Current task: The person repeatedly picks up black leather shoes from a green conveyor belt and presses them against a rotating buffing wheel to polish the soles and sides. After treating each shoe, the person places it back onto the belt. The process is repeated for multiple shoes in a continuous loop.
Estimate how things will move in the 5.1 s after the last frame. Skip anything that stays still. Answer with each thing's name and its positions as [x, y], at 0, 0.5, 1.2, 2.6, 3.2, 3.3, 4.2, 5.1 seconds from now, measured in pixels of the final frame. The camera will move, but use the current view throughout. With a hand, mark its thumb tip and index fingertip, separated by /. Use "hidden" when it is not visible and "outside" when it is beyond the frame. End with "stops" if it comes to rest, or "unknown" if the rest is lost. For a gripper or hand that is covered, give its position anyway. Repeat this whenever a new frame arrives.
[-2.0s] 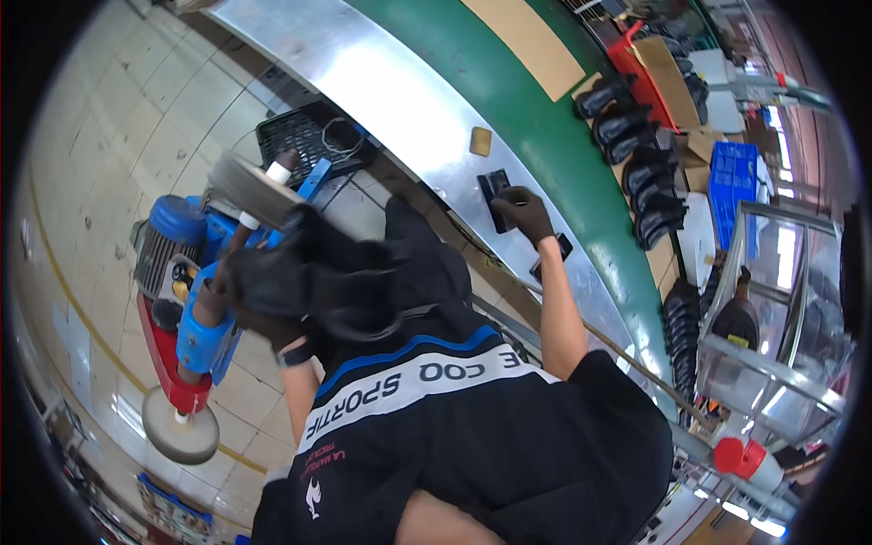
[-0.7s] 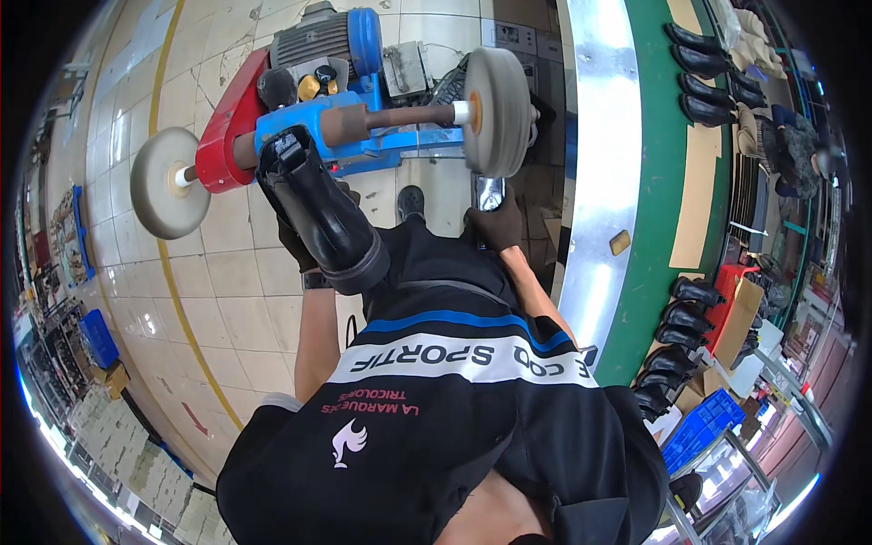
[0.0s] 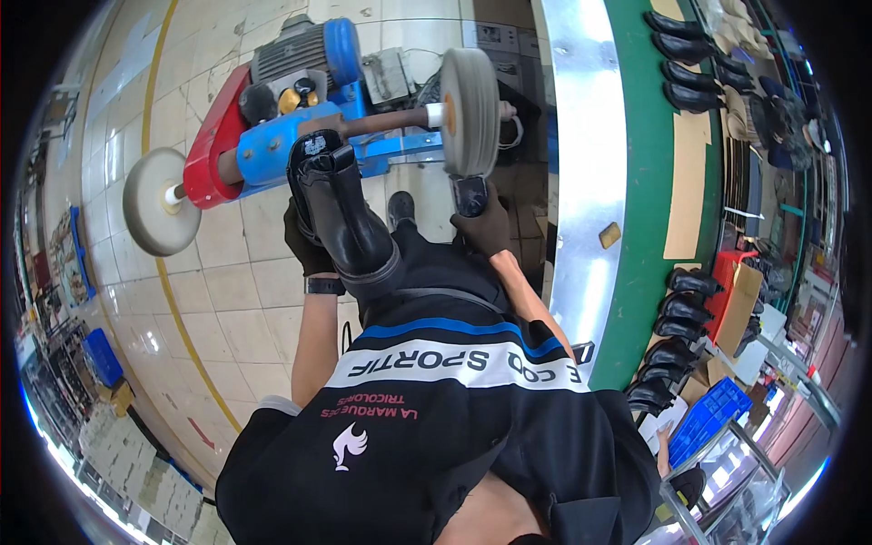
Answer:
black polishing wax bar: [470, 195] [601, 262] [595, 268] stops
black leather ankle boot: [343, 215] [484, 220] [499, 241] [472, 241] [501, 214] [493, 201] [462, 205] [453, 198]
left hand: [291, 206]/[314, 187] [394, 142]/[404, 116] [439, 164]/[485, 177] [433, 166]/[466, 177] [472, 169]/[474, 156] [470, 178]/[465, 154] [407, 158]/[428, 156] [389, 164]/[388, 163]
right hand: [456, 216]/[487, 179] [589, 260]/[607, 263] [511, 276]/[503, 269] [483, 291]/[491, 233] [515, 221]/[499, 211] [503, 204]/[490, 199] [488, 248]/[485, 199] [497, 205]/[514, 199]

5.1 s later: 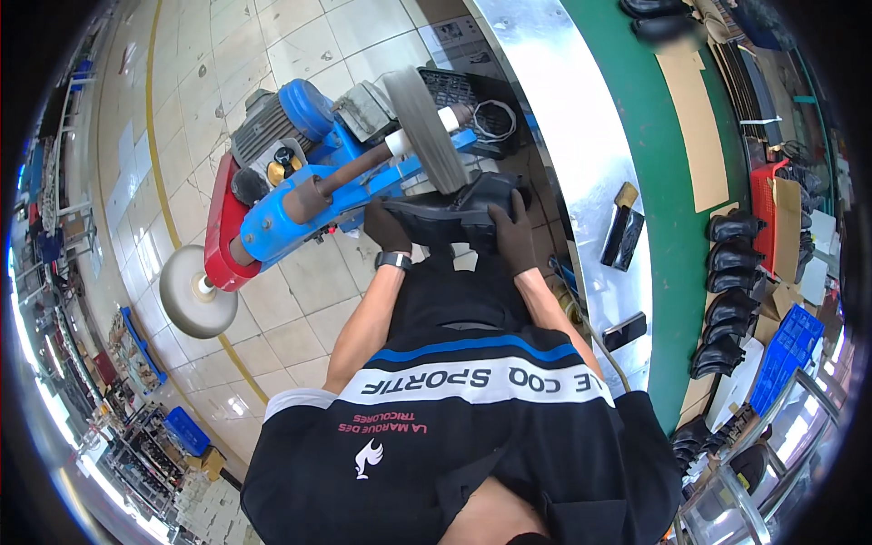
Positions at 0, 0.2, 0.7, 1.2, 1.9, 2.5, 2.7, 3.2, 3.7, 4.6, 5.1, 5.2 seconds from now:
black leather ankle boot: [452, 214] [443, 218] [467, 216] [507, 229] [474, 244] [457, 252] [478, 248] [478, 225] [463, 234] [497, 220] [689, 191] [723, 178]
left hand: [384, 200]/[383, 199] [373, 183]/[374, 183] [497, 154]/[491, 155] [521, 323]/[536, 316] [428, 193]/[447, 188] [410, 209]/[428, 207] [466, 221]/[468, 208] [465, 201]/[465, 172] [447, 221]/[455, 203] [454, 242]/[461, 226] [705, 172]/[714, 155] [724, 165]/[737, 151]
right hand: [493, 209]/[514, 194] [489, 212]/[496, 201] [450, 248]/[454, 230] [505, 234]/[486, 234] [481, 238]/[470, 238] [486, 294]/[497, 224] [504, 275]/[499, 230] [517, 230]/[477, 225] [504, 236]/[460, 235] [509, 219]/[491, 218] [668, 233]/[662, 225] [692, 220]/[687, 210]

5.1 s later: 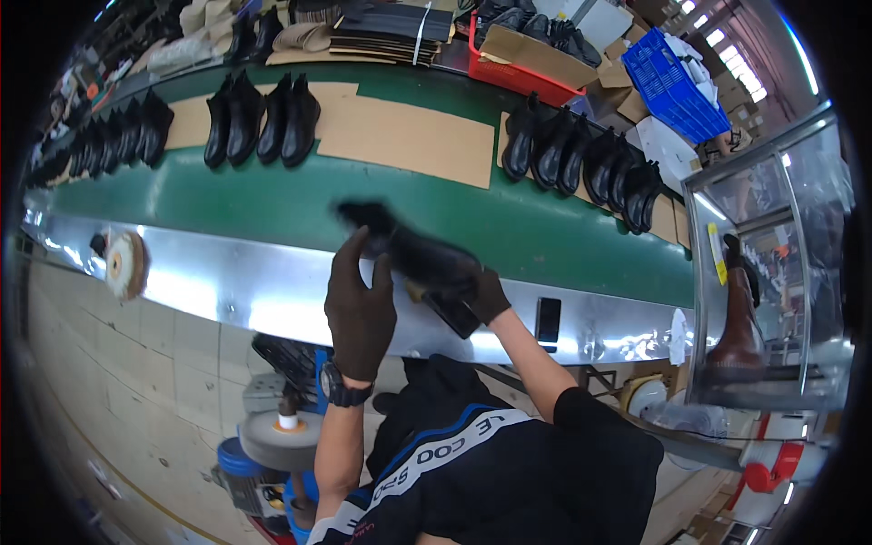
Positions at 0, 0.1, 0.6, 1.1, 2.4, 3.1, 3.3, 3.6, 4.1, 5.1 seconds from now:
black leather ankle boot: [416, 255] [431, 168] [483, 129] [501, 132] stops
black leather ankle boot: [300, 123] [300, 123] [300, 123] [297, 126] [387, 465] [374, 436] [383, 461] [364, 471] [376, 455] [342, 472]
left hand: [383, 270]/[370, 245] [378, 251]/[367, 221] [371, 378]/[373, 371] [363, 433]/[365, 426] [372, 450]/[363, 436] [337, 426]/[339, 410] [363, 427]/[366, 413] [336, 422]/[347, 409] [352, 428]/[359, 411] [307, 431]/[310, 431]
right hand: [463, 264]/[456, 259] [469, 210]/[460, 205] [458, 165]/[456, 172] [282, 140]/[321, 121] [435, 455]/[414, 433] [404, 431]/[399, 429] [423, 465]/[396, 440] [391, 458]/[355, 457] [400, 471]/[369, 454] [382, 467]/[360, 442]

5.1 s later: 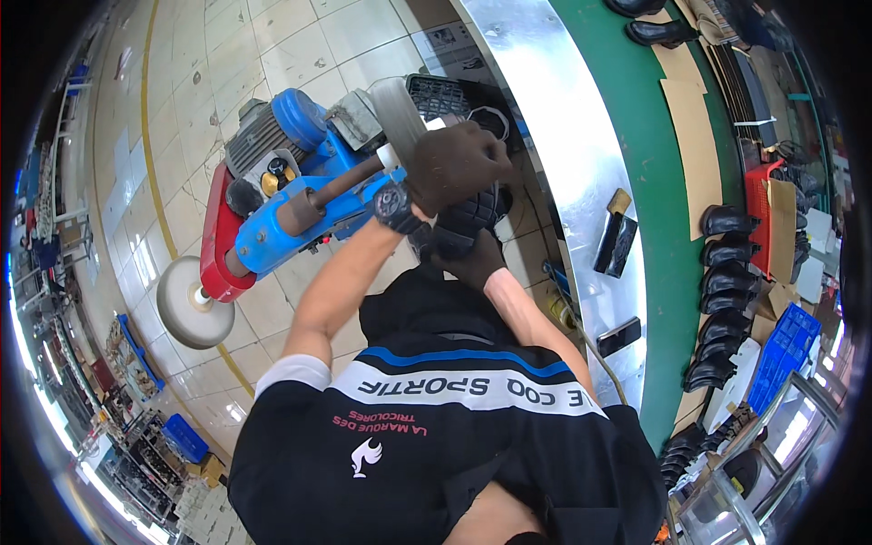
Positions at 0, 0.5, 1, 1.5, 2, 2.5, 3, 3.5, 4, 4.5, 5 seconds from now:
black leather ankle boot: [466, 218] [479, 245] [458, 244] [455, 257] [465, 251] [459, 232] [444, 239] [438, 216] [508, 237] [716, 178] [724, 201]
left hand: [494, 154]/[497, 158] [442, 224]/[438, 213] [418, 212]/[422, 207] [437, 219]/[447, 210] [456, 214]/[459, 199] [440, 215]/[442, 198] [419, 220]/[431, 210] [411, 221]/[416, 213] [443, 260]/[450, 241] [702, 158]/[719, 148] [549, 209]/[557, 196]
right hand: [434, 264]/[444, 225] [480, 232]/[459, 234] [447, 232]/[437, 237] [470, 294]/[485, 229] [478, 272]/[474, 242] [505, 230]/[465, 227] [491, 233]/[455, 237] [462, 210]/[447, 203] [529, 249]/[522, 244] [685, 229]/[679, 214] [693, 202]/[681, 198]

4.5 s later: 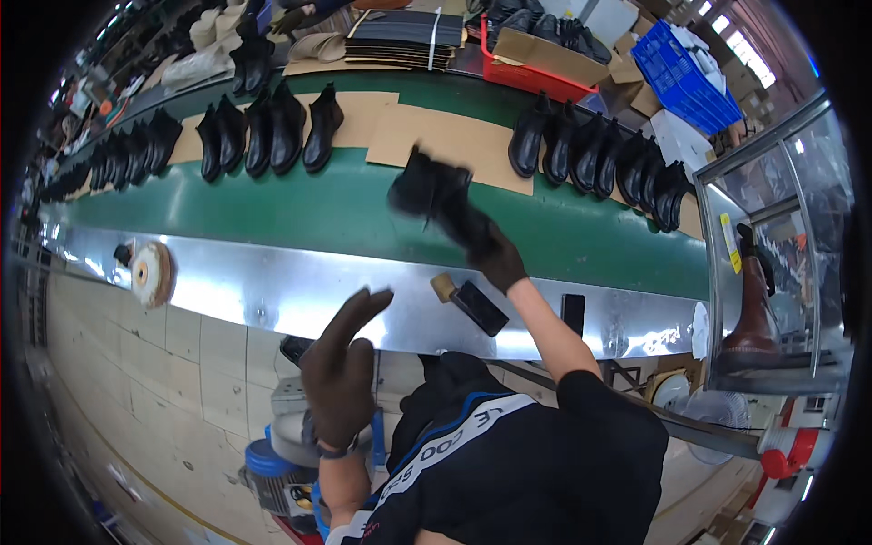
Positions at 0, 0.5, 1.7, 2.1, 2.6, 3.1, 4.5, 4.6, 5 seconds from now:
black leather ankle boot: [439, 198] [494, 130] [499, 136] stops
black leather ankle boot: [322, 129] [322, 129] [374, 241] [468, 362] [446, 381] [407, 379] [426, 414] [417, 391] [403, 423]
left hand: [363, 339]/[363, 293] [398, 401]/[393, 384] [334, 316]/[329, 293] [404, 392]/[413, 373] [400, 432]/[388, 422] [344, 425]/[352, 395] [383, 420]/[373, 416] [382, 413]/[370, 411] [358, 455]/[361, 451]
right hand: [492, 225]/[477, 221] [487, 160]/[480, 167] [377, 250]/[368, 214] [449, 390]/[410, 375] [464, 423]/[450, 410] [396, 420]/[397, 421] [427, 458]/[398, 434] [418, 444]/[406, 420] [388, 413]/[398, 426]

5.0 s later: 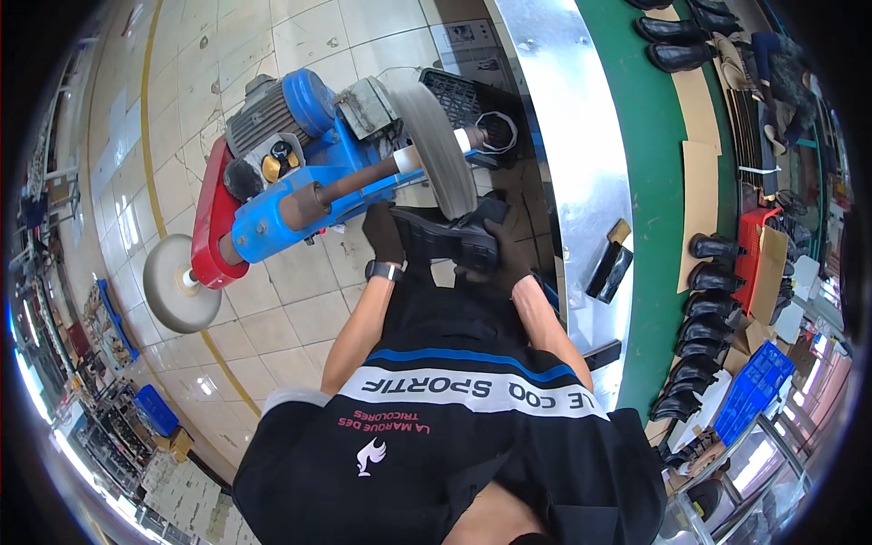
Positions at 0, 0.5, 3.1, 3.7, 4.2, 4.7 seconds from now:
black leather ankle boot: [447, 237] [452, 251] [488, 253] [484, 257] [463, 228] [445, 223]
left hand: [390, 202]/[393, 203] [475, 203]/[473, 205] [465, 229]/[459, 197] [445, 239]/[453, 225] [436, 228]/[442, 205] [419, 241]/[418, 230]
right hand: [487, 222]/[465, 237] [436, 279]/[449, 246] [509, 278]/[477, 257] [516, 269]/[472, 254] [491, 226]/[459, 223] [444, 222]/[444, 219]

